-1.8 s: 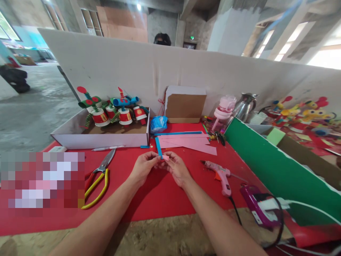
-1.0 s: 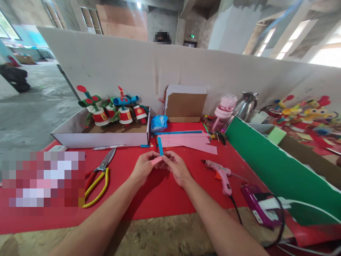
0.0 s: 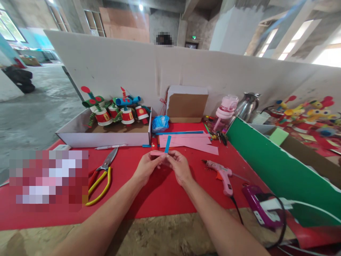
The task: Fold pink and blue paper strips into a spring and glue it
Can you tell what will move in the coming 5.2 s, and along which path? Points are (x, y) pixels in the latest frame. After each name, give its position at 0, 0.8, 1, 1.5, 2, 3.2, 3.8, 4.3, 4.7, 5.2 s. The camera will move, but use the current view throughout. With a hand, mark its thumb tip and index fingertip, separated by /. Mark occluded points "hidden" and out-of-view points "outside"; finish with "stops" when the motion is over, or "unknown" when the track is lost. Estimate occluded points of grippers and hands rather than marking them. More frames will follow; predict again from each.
left hand: (166, 156)/(166, 156) (165, 155)/(163, 158) (163, 154)/(162, 157) (154, 146)/(153, 151) (166, 155)/(163, 156) (167, 158)/(164, 160) (165, 155)/(161, 158) (167, 157)/(165, 160) stops
right hand: (165, 154)/(166, 154) (163, 156)/(165, 159) (164, 155)/(166, 159) (168, 153)/(170, 157) (162, 155)/(166, 156) (164, 156)/(165, 159) (183, 146)/(182, 150) (164, 157)/(167, 158) (165, 157)/(167, 160) (167, 157)/(168, 156)

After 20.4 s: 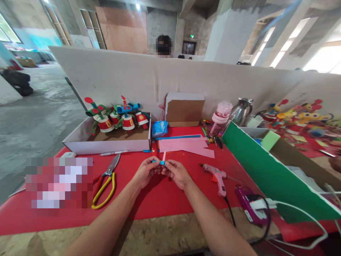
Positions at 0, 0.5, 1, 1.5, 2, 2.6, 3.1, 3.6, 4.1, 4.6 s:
left hand: (161, 161)/(158, 163) (160, 158)/(156, 160) (159, 157)/(155, 150) (162, 162)/(162, 156) (160, 160)/(160, 158) (160, 159)/(159, 159) (162, 162)/(161, 160) (164, 165)/(164, 163) (162, 166)/(164, 163) (163, 164)/(161, 161)
right hand: (165, 163)/(163, 164) (169, 159)/(169, 156) (168, 159)/(168, 155) (167, 162)/(165, 156) (170, 160)/(166, 154) (173, 156)/(173, 151) (167, 160)/(170, 159) (167, 160)/(166, 160) (163, 166)/(163, 162) (166, 162)/(168, 159)

